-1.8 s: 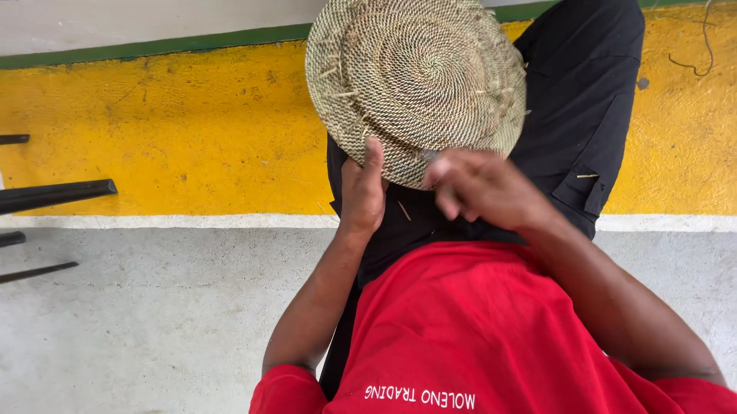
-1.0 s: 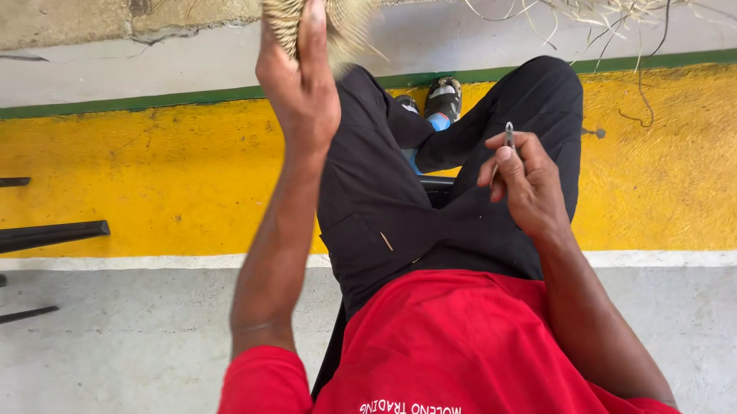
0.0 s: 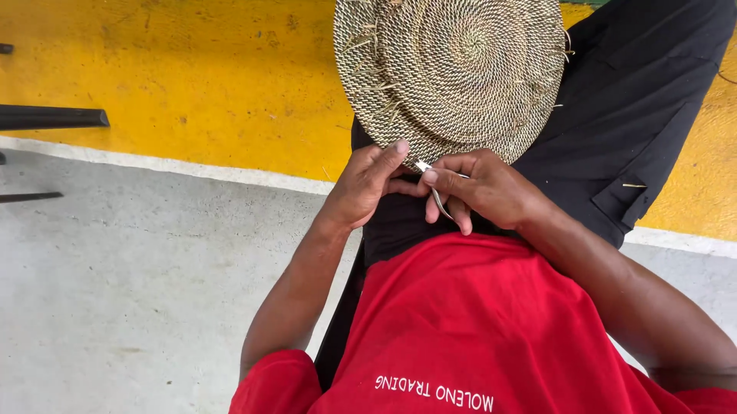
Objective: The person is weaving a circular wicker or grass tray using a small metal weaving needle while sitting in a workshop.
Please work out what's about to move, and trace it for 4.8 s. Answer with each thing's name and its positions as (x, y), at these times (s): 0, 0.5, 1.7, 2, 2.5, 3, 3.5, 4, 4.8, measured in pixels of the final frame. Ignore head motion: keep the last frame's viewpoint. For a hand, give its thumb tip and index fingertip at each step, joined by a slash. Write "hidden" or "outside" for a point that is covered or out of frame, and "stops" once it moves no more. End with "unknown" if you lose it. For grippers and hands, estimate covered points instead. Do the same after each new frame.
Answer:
round woven grass tray: (451, 58) (458, 59) (455, 29) (521, 2) (613, 13) (629, 11) (637, 13) (662, 17) (444, 68)
small metal clipper tool: (432, 177) (429, 173) (471, 162) (543, 167) (577, 161) (587, 161) (593, 172) (611, 185) (419, 184)
left hand: (398, 140)/(420, 159) (403, 146)/(415, 166) (444, 52)/(455, 33) (559, 80)/(535, 47) (638, 90)/(597, 53) (648, 99)/(609, 65) (670, 121)/(618, 72) (690, 140)/(633, 85) (396, 143)/(394, 159)
right hand: (431, 170)/(425, 194) (428, 168)/(427, 195) (470, 165)/(457, 182) (543, 166)/(524, 176) (579, 160)/(554, 166) (589, 161)/(561, 168) (601, 171)/(568, 185) (625, 181)/(584, 195) (416, 184)/(417, 203)

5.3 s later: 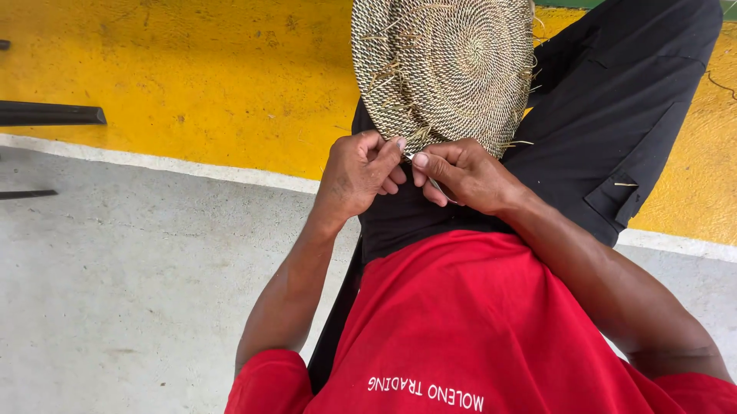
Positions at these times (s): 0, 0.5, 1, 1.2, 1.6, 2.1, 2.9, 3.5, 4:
small metal clipper tool: (419, 162) (413, 166) (419, 167) (424, 171) (435, 167) (416, 180) (418, 178) (427, 170) (426, 168)
left hand: (404, 139)/(396, 165) (399, 141)/(394, 165) (404, 148)/(399, 163) (402, 146)/(398, 154) (395, 147)/(400, 150) (392, 152)/(395, 157) (390, 153)/(395, 159) (400, 161)/(402, 162) (400, 156)/(401, 163)
right hand: (419, 156)/(422, 186) (412, 161)/(415, 189) (412, 157)/(419, 190) (421, 161)/(425, 188) (431, 164)/(430, 186) (411, 179)/(418, 202) (419, 174)/(419, 199) (424, 168)/(425, 188) (422, 161)/(423, 187)

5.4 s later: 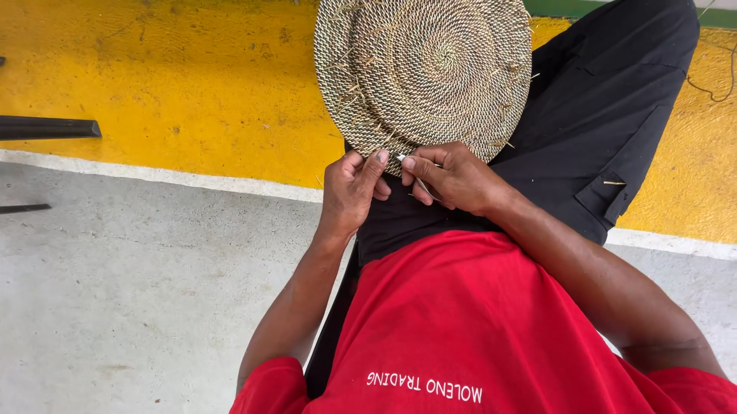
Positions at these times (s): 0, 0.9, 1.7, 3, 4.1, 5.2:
right hand: (405, 161)/(409, 187) (407, 161)/(408, 187) (421, 155)/(416, 180) (399, 162)/(403, 190) stops

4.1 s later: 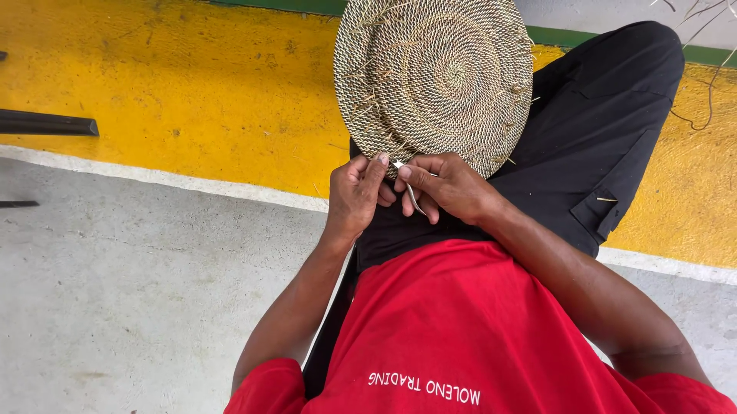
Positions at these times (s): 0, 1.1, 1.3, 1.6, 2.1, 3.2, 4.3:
small metal clipper tool: (404, 173) (407, 170) (408, 171) (409, 171) (409, 171) (407, 167) (419, 156)
left hand: (384, 156)/(387, 177) (386, 153)/(388, 171) (385, 154)/(388, 168) (386, 155)/(388, 170) (388, 156)/(388, 171) (387, 155)/(389, 167) (388, 156)/(387, 156)
right hand: (404, 164)/(402, 190) (405, 164)/(407, 192) (407, 167)/(407, 189) (409, 166)/(407, 190) (408, 163)/(409, 190) (406, 162)/(407, 188) (414, 151)/(413, 173)

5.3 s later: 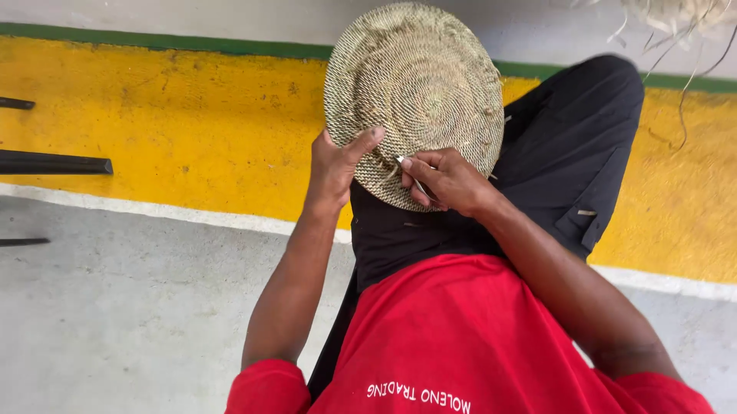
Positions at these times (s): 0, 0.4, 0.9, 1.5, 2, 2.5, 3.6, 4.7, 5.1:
round woven grass tray: (415, 106) (408, 96) (407, 100) (407, 100) (408, 88) (412, 90) (421, 94) stops
small metal clipper tool: (408, 166) (409, 162) (406, 165) (463, 146) (427, 198) (409, 190) (407, 184) stops
left hand: (379, 134)/(362, 111) (371, 140)/(335, 114) (399, 149)/(331, 105) (352, 141)/(352, 122) (373, 129)/(379, 114) (366, 139)/(374, 138) (397, 167)/(384, 159) (386, 158)/(383, 167) (393, 165)/(384, 161)
right hand: (404, 162)/(407, 189) (406, 155)/(405, 181) (400, 157)/(404, 183) (468, 139)/(453, 153) (425, 200)/(423, 212) (407, 190)/(403, 206) (403, 178)/(410, 204) stops

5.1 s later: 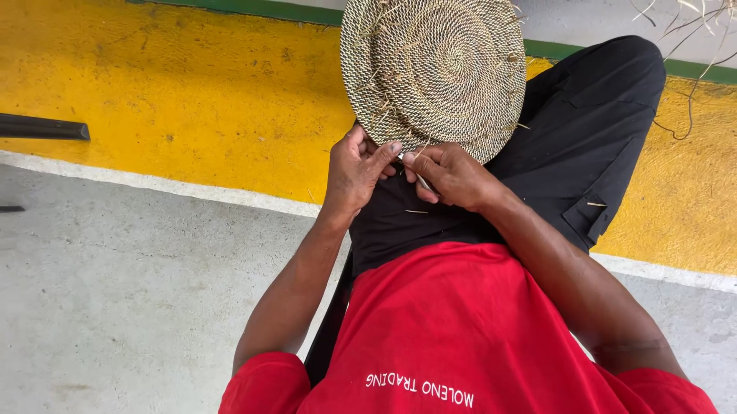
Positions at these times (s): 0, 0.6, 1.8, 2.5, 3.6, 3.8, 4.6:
round woven grass tray: (435, 64) (431, 73) (457, 79) (438, 80) (439, 79) (441, 78) (435, 84)
small metal clipper tool: (410, 162) (420, 151) (478, 162) (455, 155) (456, 152) (453, 162) (448, 165)
left hand: (400, 142)/(390, 138) (392, 149)/(391, 157) (458, 137)/(461, 127) (445, 136)/(437, 112) (435, 128)/(431, 110) (431, 127)/(428, 108) (438, 139)/(422, 119)
right hand: (407, 156)/(413, 184) (417, 147)/(418, 167) (466, 165)/(464, 172) (454, 154)/(456, 181) (459, 148)/(455, 176) (452, 150)/(447, 175) (446, 154)/(443, 183)

